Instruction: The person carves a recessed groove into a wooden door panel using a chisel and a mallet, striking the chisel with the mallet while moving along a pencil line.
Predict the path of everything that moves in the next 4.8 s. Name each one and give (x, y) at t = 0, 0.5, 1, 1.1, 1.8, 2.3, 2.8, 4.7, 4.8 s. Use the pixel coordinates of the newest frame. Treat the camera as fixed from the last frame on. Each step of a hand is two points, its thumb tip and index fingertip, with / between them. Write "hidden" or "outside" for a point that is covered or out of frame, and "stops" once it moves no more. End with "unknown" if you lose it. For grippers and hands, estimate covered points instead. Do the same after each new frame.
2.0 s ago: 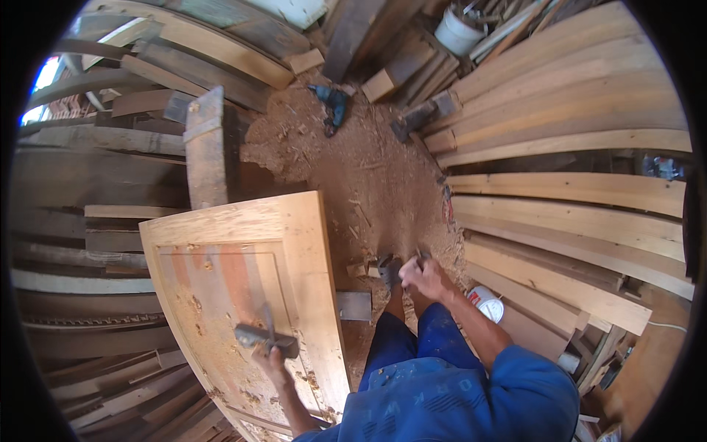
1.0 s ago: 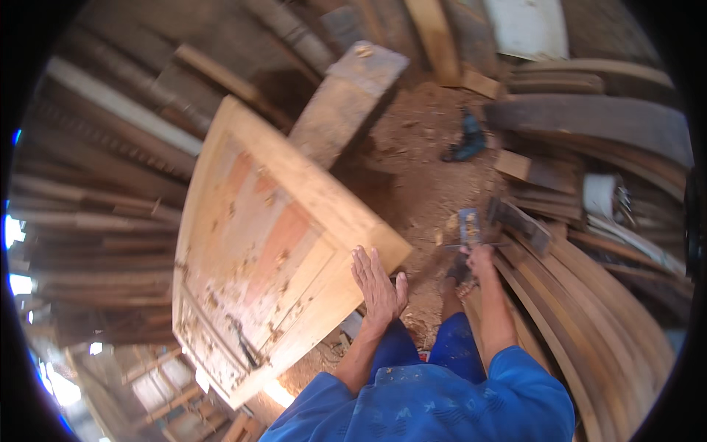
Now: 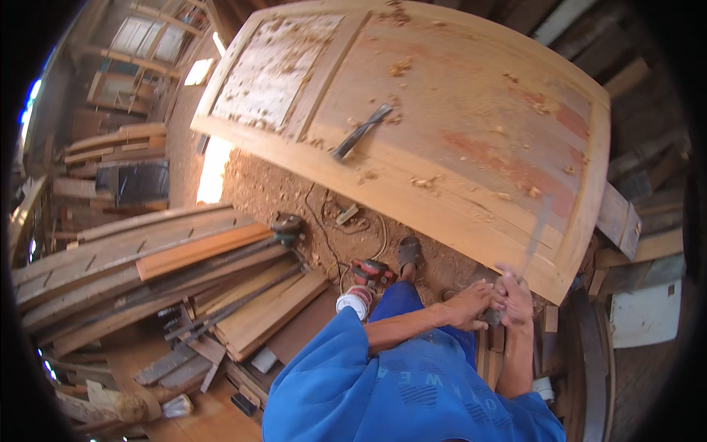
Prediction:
metal try square: (532, 245) (343, 284) hidden hidden hidden (379, 318) (331, 300) (577, 254) (577, 253)
chisel with dark handle: (362, 131) (364, 135) (393, 158) (396, 161) (398, 162) (398, 161) (332, 319) hidden hidden
left hand: (483, 321)/(500, 299) (363, 312)/(361, 305) (414, 343)/(419, 346) (415, 341)/(420, 345) (436, 343)/(447, 347) (378, 312)/(383, 317) (332, 310)/(337, 302) (563, 252)/(567, 241) (561, 251)/(565, 240)
right hand: (506, 273)/(499, 268) (357, 140)/(369, 126) (400, 176)/(400, 166) (406, 182)/(404, 171) (408, 181)/(405, 167) (407, 176)/(402, 167) (331, 314)/(327, 310) (399, 305)/(395, 303) (399, 306)/(396, 303)

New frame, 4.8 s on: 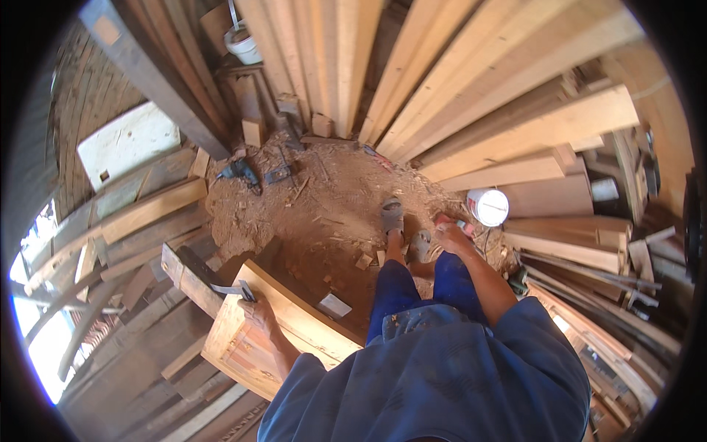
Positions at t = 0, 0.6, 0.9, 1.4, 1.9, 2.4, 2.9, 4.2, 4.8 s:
metal try square: (233, 291) (244, 315) (227, 317) (224, 308) (223, 308) (232, 308) (233, 317) (227, 320) (232, 292)
red-handled pliers: (379, 158) (379, 158) (379, 158) (361, 206) (368, 179) (352, 172) (341, 159) stops
left hand: (250, 295)/(248, 303) (248, 311)/(249, 317) (242, 319)/(234, 326) (241, 317)/(235, 324) (241, 319)/(240, 323) (246, 312)/(249, 319) (247, 317)/(243, 325) (237, 317)/(229, 326) (256, 298)/(252, 302)
right hand: (433, 234)/(435, 235) (385, 175)/(389, 164) (376, 168)/(381, 160) (369, 208)/(372, 207) (371, 185)/(377, 178) (365, 178)/(362, 163) (432, 195)/(439, 182) (376, 206)/(370, 203) (436, 265)/(432, 252)

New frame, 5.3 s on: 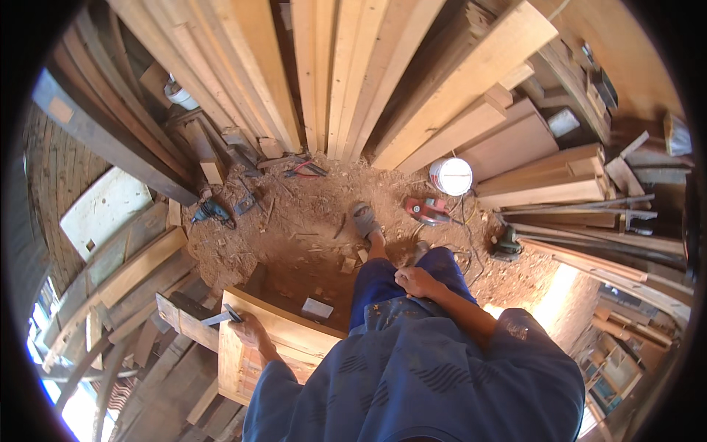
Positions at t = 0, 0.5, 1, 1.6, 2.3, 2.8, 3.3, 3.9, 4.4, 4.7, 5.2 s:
metal try square: (221, 317) (223, 284) (369, 286) (224, 323) (233, 323) (235, 324) (226, 319) (223, 317) (269, 262) (305, 212) (302, 231)
chisel with dark handle: hidden (261, 327) hidden hidden hidden hidden hidden (267, 336) (312, 283) (331, 258) (334, 269)
dark wooden mallet: (243, 158) (243, 158) (243, 158) (243, 158) (242, 160) (247, 168) (308, 183) (467, 253) (433, 233) (352, 225) (340, 250)
left hand: (238, 312)/(235, 320) (249, 289)/(237, 285) (372, 286)/(364, 285) (243, 317)/(241, 324) (258, 319)/(257, 324) (258, 320)/(258, 325) (248, 310)/(248, 315) (242, 312)/(239, 316) (282, 253)/(289, 256) (305, 243)/(321, 230) (313, 261)/(320, 246)
right hand: (398, 283)/(402, 287) (432, 274)/(433, 277) (460, 268)/(463, 267) (377, 173)/(380, 168) (244, 157)/(231, 142) (250, 167)/(248, 161) (366, 223)/(366, 218) (461, 261)/(459, 246) (430, 250)/(430, 231) (343, 241)/(342, 217) (305, 197)/(308, 198)

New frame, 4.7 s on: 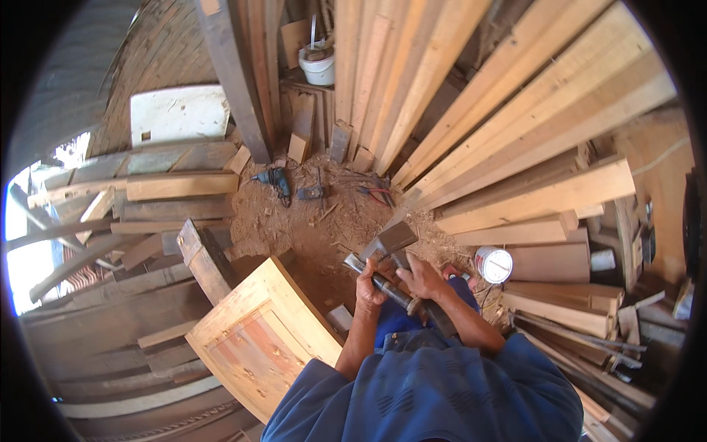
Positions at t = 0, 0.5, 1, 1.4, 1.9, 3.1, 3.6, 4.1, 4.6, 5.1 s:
metal try square: (381, 234) (361, 247) (373, 249) (382, 249) hidden (537, 397) (534, 429) (544, 437) outside outside
chisel with dark handle: (381, 283) (373, 292) (381, 287) (393, 292) (327, 249) (543, 385) (546, 419) (550, 431) outside (579, 440)
dark wooden mallet: (409, 265) (379, 277) (384, 273) (395, 275) (342, 242) (535, 385) (539, 417) (547, 430) outside (575, 438)
left hand: (367, 259)/(385, 256) (359, 276)/(370, 267) (377, 279)/(380, 277) (383, 278)/(387, 276) (320, 222)/(332, 224) (534, 391)/(537, 387) (538, 422)/(541, 419) (546, 432)/(550, 429) outside outside
right hand: (400, 274)/(407, 254) (379, 220)/(380, 222) (354, 175)/(352, 171) (354, 182)/(356, 180) (488, 283)/(493, 286) (440, 439)/outside outside (491, 439)/(484, 438) outside (571, 441)/(571, 439)

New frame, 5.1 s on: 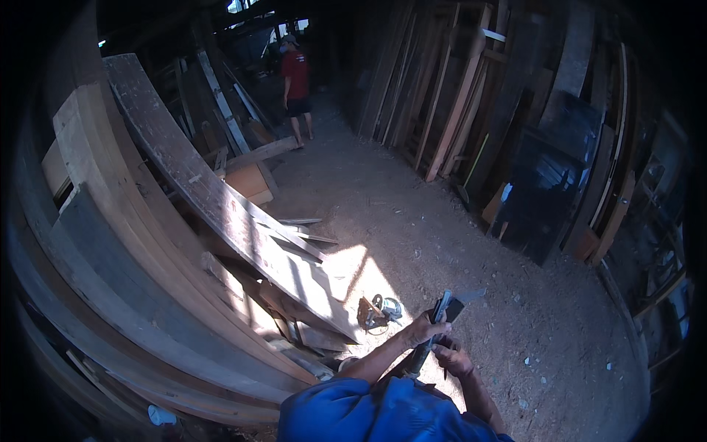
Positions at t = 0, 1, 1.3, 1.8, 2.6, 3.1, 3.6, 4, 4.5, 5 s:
metal try square: (466, 298) (380, 204) (360, 161) (319, 155) (272, 151) (252, 161) (244, 164) (238, 167) (238, 167) hidden
chisel with dark handle: (437, 315) (384, 215) (369, 177) (342, 159) (291, 142) (267, 151) (250, 145) (246, 166) (242, 166) hidden
dark wooden mallet: (435, 329) (461, 202) hidden hidden (291, 145) (272, 148) (274, 149) (274, 149) (274, 149) hidden
left hand: (449, 327)/(441, 327) (389, 211)/(386, 214) (367, 164)/(366, 169) (330, 151)/(329, 156) (285, 141)/(283, 143) (265, 149)/(263, 151) (260, 155)/(258, 156) (264, 157)/(260, 158) (298, 177)/(297, 183) (335, 179)/(335, 184)
right hand: (431, 349)/(430, 347) (455, 204)/(457, 201) (447, 208)/(452, 208) (403, 169)/(406, 168) (296, 141)/(296, 139) (272, 142)/(268, 143) (259, 144)/(258, 144) (249, 165)/(249, 165) (250, 164)/(245, 164) (308, 168)/(305, 171)

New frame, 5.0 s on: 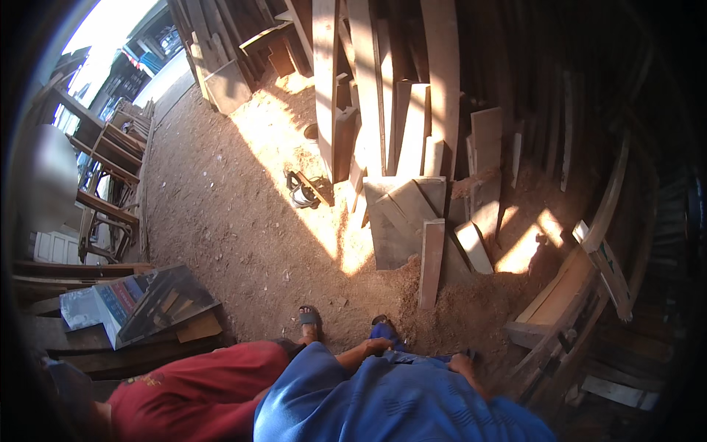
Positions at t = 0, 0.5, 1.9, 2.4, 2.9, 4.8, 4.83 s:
thin dark pencil: hidden hidden (257, 96) hidden hidden (319, 63) (318, 63)
left hand: (396, 349)/(397, 345) (380, 311)/(380, 307) (230, 207)/(229, 210) (209, 143)/(214, 148) (245, 115)/(249, 119) (317, 30)/(319, 24) (318, 29)/(320, 23)
right hand: (453, 360)/(460, 358) (436, 280)/(434, 279) (252, 104)/(254, 109) (266, 146)/(273, 149) (282, 128)/(290, 131) (313, 64)/(314, 68) (312, 63)/(313, 68)

